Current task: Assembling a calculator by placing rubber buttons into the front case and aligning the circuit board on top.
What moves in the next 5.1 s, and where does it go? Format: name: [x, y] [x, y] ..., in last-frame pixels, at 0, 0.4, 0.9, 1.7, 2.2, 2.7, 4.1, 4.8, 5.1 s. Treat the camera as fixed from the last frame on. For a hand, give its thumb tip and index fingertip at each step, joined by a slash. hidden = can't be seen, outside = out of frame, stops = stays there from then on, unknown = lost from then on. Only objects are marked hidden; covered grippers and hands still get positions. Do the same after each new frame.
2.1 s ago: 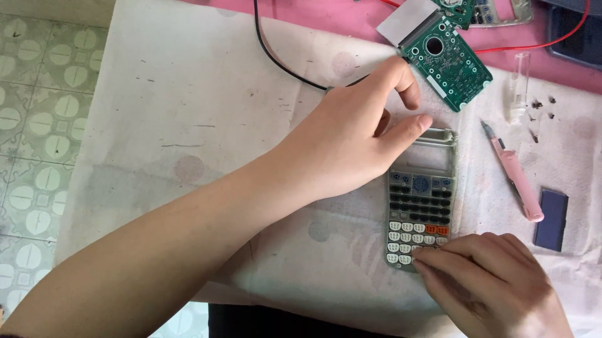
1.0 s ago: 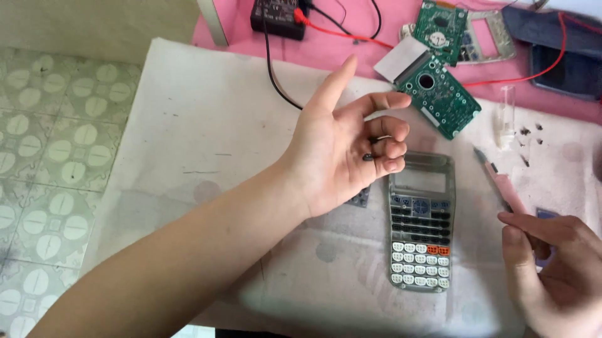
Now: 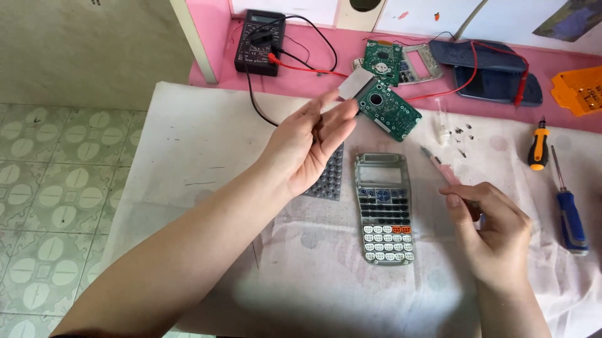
small black button: hidden hidden hidden hidden hidden [396, 171] [397, 177] [366, 208] [364, 209]
left hand: [312, 107]/[335, 96] [324, 89]/[327, 132] [337, 107]/[329, 133] [393, 182]/[372, 190] [396, 168]/[407, 183] [390, 163]/[408, 177] [398, 174]/[382, 183] [338, 94]/[363, 135] [330, 90]/[359, 134]
right hand: [453, 195]/[445, 197] [443, 216]/[427, 204] [402, 223]/[384, 201] [435, 201]/[413, 181] [413, 194]/[424, 186] [397, 177]/[402, 168] [397, 179]/[405, 173] [373, 213]/[370, 206] [372, 213]/[370, 206]

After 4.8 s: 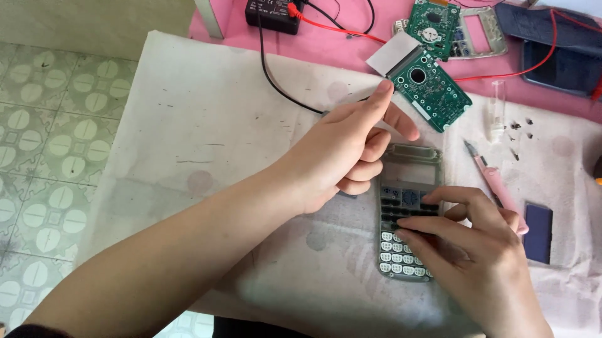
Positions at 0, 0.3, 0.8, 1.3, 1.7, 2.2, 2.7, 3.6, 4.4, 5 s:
small black button: hidden hidden hidden [354, 152] [368, 159] [392, 165] [437, 159] [387, 225] [385, 226] hidden
left hand: [388, 81]/[412, 141] [379, 75]/[409, 139] [377, 75]/[408, 139] [333, 59]/[395, 116] [326, 61]/[415, 100] [347, 64]/[438, 111] [432, 160]/[421, 171] [381, 82]/[400, 131] [381, 152]/[380, 145] [392, 152]/[386, 149]
right hand: [403, 232]/[402, 224] [403, 233]/[402, 225] [411, 239]/[398, 234] [427, 231]/[419, 221] [395, 180]/[392, 171] [408, 170]/[404, 166] [446, 164]/[448, 168] [408, 231]/[396, 228] [411, 292]/[457, 214] [384, 271]/[484, 238]

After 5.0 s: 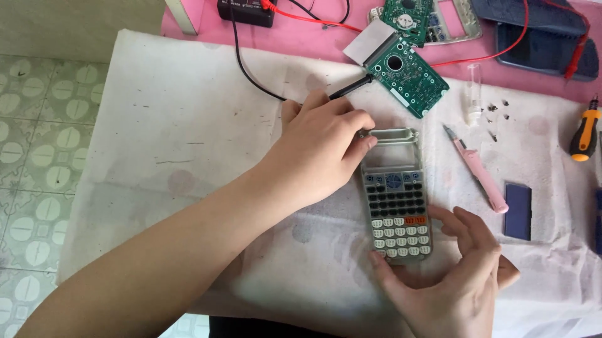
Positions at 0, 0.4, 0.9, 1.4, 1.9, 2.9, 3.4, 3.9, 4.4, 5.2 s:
calculator front case with keys: [396, 196] [407, 185] [427, 178] [441, 154] [439, 119] [358, 24] [334, 17] [344, 18] [345, 14] [371, 60]
green circuit board with attached display: [405, 75] [405, 75] [405, 75] [405, 75] [405, 75] [405, 75] [414, 64] [486, 49] [482, 48] [512, 20]
dark blue rectangular panel: [517, 211] [517, 211] [517, 211] [517, 211] [539, 213] hidden hidden hidden hidden hidden
left hand: [373, 139]/[367, 137] [371, 125]/[369, 131] [382, 115]/[355, 151] [379, 93]/[367, 129] [364, 70]/[366, 100] outside/[267, 39] outside/[251, 38] [258, 0]/[255, 40] outside/[262, 16] [285, 22]/[302, 41]
right hand: [372, 258]/[465, 218] [399, 251]/[481, 198] [443, 252]/[537, 200] [567, 222]/outside [540, 235]/[554, 209] [492, 208]/[511, 179] [396, 107]/[432, 33] [480, 60]/[473, 31] [529, 29]/[501, 62] [538, 32]/[504, 45]

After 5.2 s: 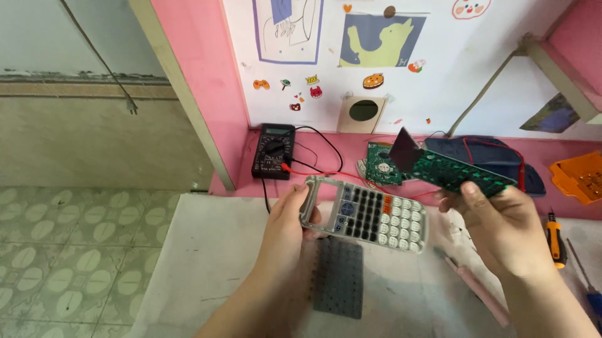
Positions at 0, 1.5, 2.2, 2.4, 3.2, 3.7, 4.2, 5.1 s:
calculator front case with keys: [364, 215] [383, 246] [383, 248] [383, 248] [381, 240] [375, 226] [371, 221] [365, 221]
green circuit board with attached display: [453, 172] [411, 244] [411, 244] [410, 243] [404, 238] [393, 224] [390, 221] [385, 221]
left hand: [304, 189]/[316, 199] [340, 206]/[356, 215] [346, 209]/[362, 215] [346, 211]/[362, 215] [351, 216]/[361, 220] [341, 205]/[343, 214] [341, 202]/[325, 220] [344, 208]/[345, 209]
right hand: [469, 187]/[451, 194] [428, 281]/[413, 244] [427, 275]/[410, 244] [424, 270]/[410, 244] [430, 270]/[404, 239] [437, 232]/[419, 242] [430, 224]/[416, 247] [422, 230]/[407, 239]

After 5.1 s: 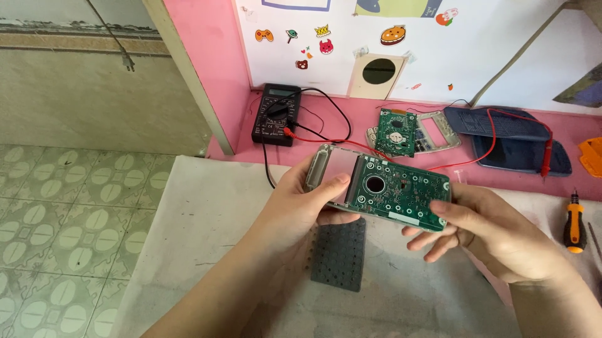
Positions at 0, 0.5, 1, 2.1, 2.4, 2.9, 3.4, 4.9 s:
calculator front case with keys: [372, 191] [375, 204] [373, 207] [389, 219] [303, 240] [291, 330] [297, 329] [301, 293]
green circuit board with attached display: [394, 192] [401, 205] [401, 208] [485, 160] [484, 168] [512, 195] [510, 198] [481, 199]
gray rubber keypad membrane: [338, 253] [338, 253] [338, 253] [338, 253] [338, 253] [338, 253] [338, 253] [482, 255]
left hand: [348, 175]/[350, 176] [361, 189]/[359, 179] [362, 185]/[362, 182] [346, 175]/[362, 186] [257, 197]/[281, 210] [249, 281]/[274, 290] [265, 286]/[258, 308] [505, 224]/[506, 216]
right hand: [434, 204]/[415, 213] [394, 231]/[397, 184] [395, 237]/[403, 182] [527, 147]/[464, 144] [517, 146]/[451, 139] [569, 185]/[471, 155] [565, 187]/[467, 156] [506, 195]/[458, 177]

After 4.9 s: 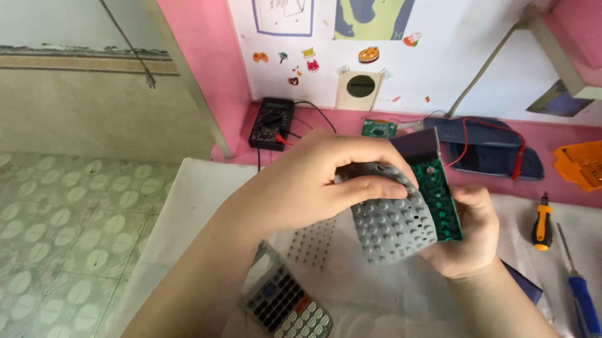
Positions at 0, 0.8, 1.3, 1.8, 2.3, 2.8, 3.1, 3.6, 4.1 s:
green circuit board with attached display: [435, 192] [458, 195] [427, 187] stops
gray rubber keypad membrane: [392, 216] [422, 178] [424, 181] [426, 188] stops
left hand: [406, 192]/[412, 189] [447, 155]/[426, 147] [457, 157]/[426, 153] [403, 118]/[381, 142] [423, 146]/[397, 164] [423, 155]/[397, 164] [428, 151]/[395, 160] [422, 158]/[400, 165] [421, 151]/[404, 164]
right hand: [455, 188]/[417, 174] [468, 184]/[424, 168] [466, 167]/[412, 152] [456, 170]/[397, 164] [442, 170]/[409, 165] [439, 181]/[414, 163] [459, 163]/[418, 155] [449, 164]/[422, 159] [447, 163]/[423, 155]

